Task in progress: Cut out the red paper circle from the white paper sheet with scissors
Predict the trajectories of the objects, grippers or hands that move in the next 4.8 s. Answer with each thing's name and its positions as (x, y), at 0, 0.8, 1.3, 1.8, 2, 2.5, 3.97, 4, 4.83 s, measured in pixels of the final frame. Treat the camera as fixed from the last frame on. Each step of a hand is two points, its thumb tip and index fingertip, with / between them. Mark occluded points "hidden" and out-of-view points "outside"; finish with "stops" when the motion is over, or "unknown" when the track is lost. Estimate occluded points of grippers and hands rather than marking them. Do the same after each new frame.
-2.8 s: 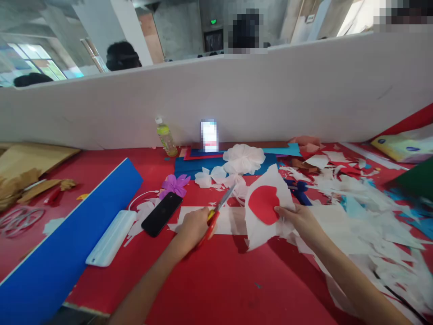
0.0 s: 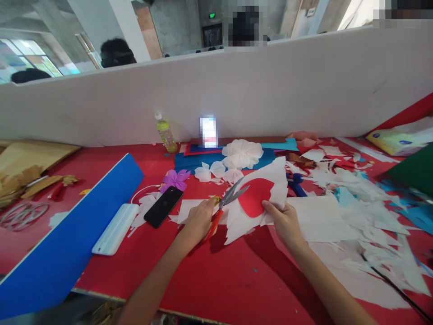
white paper sheet with red circle: (256, 198) (252, 199) (252, 199) (251, 200) (248, 202) (246, 205) (245, 210) (245, 210) (245, 214)
left hand: (217, 213)/(220, 201) (219, 212)/(220, 211) (219, 212)/(219, 211) (220, 210)/(220, 206) stops
right hand: (263, 202)/(261, 203) (260, 203)/(261, 210) (260, 203)/(261, 209) (258, 204)/(258, 207) (256, 205)/(257, 208) (256, 206)/(255, 209) (255, 209)/(263, 217) stops

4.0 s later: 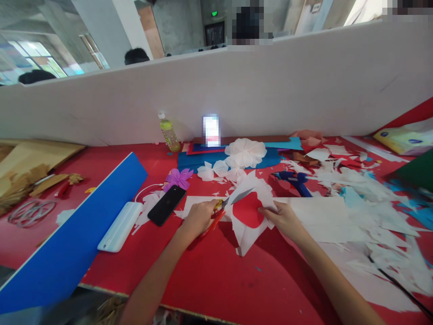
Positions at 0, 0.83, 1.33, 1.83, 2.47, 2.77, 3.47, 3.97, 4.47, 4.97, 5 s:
scissors with yellow and red handles: (223, 205) (224, 205) (224, 206) (224, 205) (224, 204) (214, 201) stops
white paper sheet with red circle: (248, 209) (248, 213) (248, 214) (248, 215) (247, 217) (245, 218) (243, 220) (238, 210) stops
left hand: (217, 211)/(220, 205) (221, 212)/(222, 204) (218, 213)/(219, 208) (218, 212)/(220, 205) (219, 210)/(214, 209) (213, 205)/(207, 206) (235, 214)/(222, 221) (228, 206)/(215, 216) (229, 206)/(216, 216) (229, 207)/(220, 216) (229, 207)/(220, 215)
right hand: (259, 209)/(267, 216) (258, 211)/(267, 218) (258, 213)/(264, 219) (259, 212)/(260, 216) (256, 215)/(257, 219) unknown

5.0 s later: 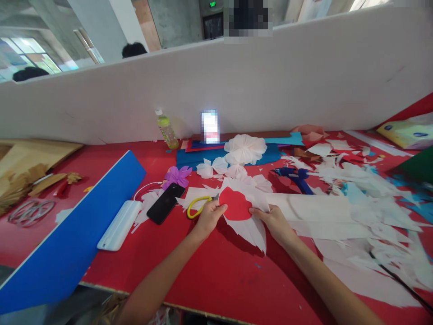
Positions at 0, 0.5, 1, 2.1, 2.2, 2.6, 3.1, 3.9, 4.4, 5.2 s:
white paper sheet with red circle: (237, 206) (242, 204) (248, 198) (251, 196) (251, 196) (251, 196) (251, 196) (248, 200) stops
left hand: (228, 204)/(220, 213) (212, 197)/(212, 199) (212, 207)/(204, 210) (217, 206)/(218, 203) (217, 206)/(218, 203) (216, 209)/(216, 209) (217, 205)/(213, 209) (213, 208)/(213, 204) (214, 206)/(215, 199) (214, 204)/(212, 205)
right hand: (251, 210)/(254, 214) (255, 207)/(260, 214) (260, 203)/(269, 210) unknown

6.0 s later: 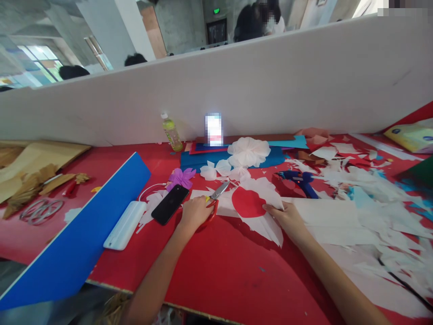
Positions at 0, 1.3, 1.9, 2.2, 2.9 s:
left hand: (214, 203)/(205, 205) (227, 202)/(226, 205) (234, 207)/(231, 213) (234, 208)/(234, 214) (237, 210)/(238, 202)
right hand: (264, 206)/(274, 214) (267, 204)/(254, 207) (251, 212)/(247, 201) (251, 211)/(248, 207) (252, 215)/(249, 216)

